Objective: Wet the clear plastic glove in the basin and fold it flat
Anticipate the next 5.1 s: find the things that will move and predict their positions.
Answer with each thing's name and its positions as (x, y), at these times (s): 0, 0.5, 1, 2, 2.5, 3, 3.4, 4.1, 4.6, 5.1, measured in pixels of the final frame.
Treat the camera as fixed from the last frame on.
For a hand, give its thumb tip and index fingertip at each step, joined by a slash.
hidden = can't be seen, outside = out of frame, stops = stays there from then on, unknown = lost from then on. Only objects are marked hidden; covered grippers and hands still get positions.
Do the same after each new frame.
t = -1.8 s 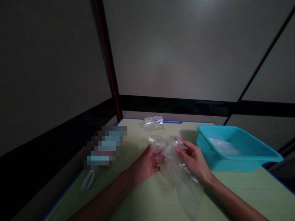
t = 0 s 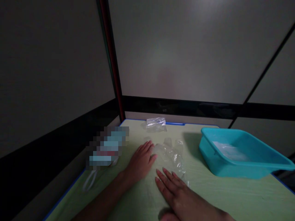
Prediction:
clear plastic glove: (161, 167) (164, 174) (166, 168) (160, 162) (161, 162) (162, 164) (159, 165) (162, 165) stops
left hand: (156, 157)/(157, 147) (160, 165)/(162, 168) (174, 191)/(175, 167) (159, 163)/(162, 161) (160, 159)/(162, 150) (158, 158)/(160, 150) (158, 153)/(159, 148) (162, 169)/(163, 155) (163, 172)/(162, 154) (163, 173)/(161, 154)
right hand: (160, 220)/(154, 182) (171, 176)/(159, 169) (173, 163)/(168, 150) (167, 176)/(162, 167) (168, 176)/(163, 166) (174, 162)/(172, 151) (164, 186)/(158, 174) (179, 160)/(180, 143) (176, 170)/(180, 150) (178, 170)/(181, 150)

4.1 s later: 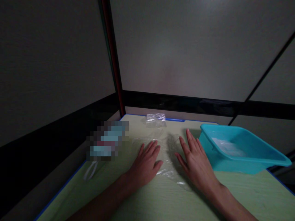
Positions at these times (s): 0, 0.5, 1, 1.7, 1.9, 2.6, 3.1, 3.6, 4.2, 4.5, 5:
left hand: (161, 162)/(163, 149) (162, 165)/(161, 148) (162, 166)/(161, 148) (183, 158)/(182, 146) (181, 160)/(180, 148) (149, 156)/(150, 143) (149, 159)/(148, 143) unknown
right hand: (178, 154)/(179, 139) (174, 163)/(179, 145) (176, 164)/(180, 145) (179, 160)/(179, 145) (181, 160)/(180, 146) (180, 159)/(182, 145) (176, 157)/(178, 144) (174, 160)/(177, 145) (176, 160)/(178, 144) stops

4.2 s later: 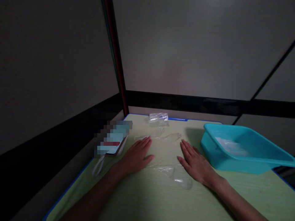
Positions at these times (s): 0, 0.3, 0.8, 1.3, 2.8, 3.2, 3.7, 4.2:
left hand: (152, 157)/(152, 141) (163, 153)/(165, 140) (174, 158)/(173, 144) (173, 162)/(168, 142) (164, 161)/(160, 140) (159, 159)/(156, 139) unknown

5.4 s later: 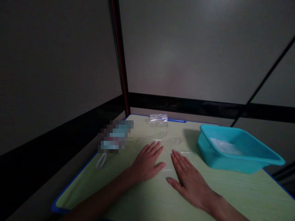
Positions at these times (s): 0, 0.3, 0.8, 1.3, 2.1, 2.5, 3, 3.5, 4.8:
clear plastic glove: (163, 157) (167, 163) (168, 167) (168, 168) (168, 168) stops
right hand: (169, 182)/(171, 156) (174, 194)/(175, 164) (163, 144)/(160, 136) (166, 143)/(163, 134) stops

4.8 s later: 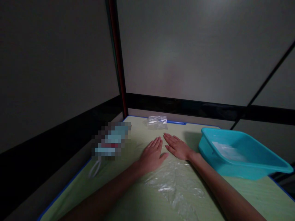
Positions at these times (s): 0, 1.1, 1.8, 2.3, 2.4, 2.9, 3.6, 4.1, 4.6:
clear plastic glove: (168, 171) (167, 171) (166, 169) (164, 165) stops
left hand: (168, 154)/(163, 141) (157, 156)/(155, 142) (155, 154)/(154, 140) (155, 151)/(154, 138) (155, 151)/(154, 138) (156, 151)/(153, 138) (147, 146)/(140, 134) (153, 151)/(149, 140) (153, 152)/(149, 139)

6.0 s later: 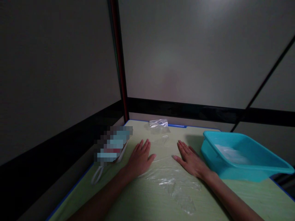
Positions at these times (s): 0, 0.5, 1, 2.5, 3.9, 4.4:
left hand: (154, 156)/(150, 143) (158, 154)/(155, 140) (176, 160)/(176, 148) unknown
right hand: (175, 157)/(177, 143) (174, 157)/(177, 143) (175, 156)/(177, 144) (172, 161)/(177, 144) (170, 167)/(173, 149) (171, 167)/(174, 149)

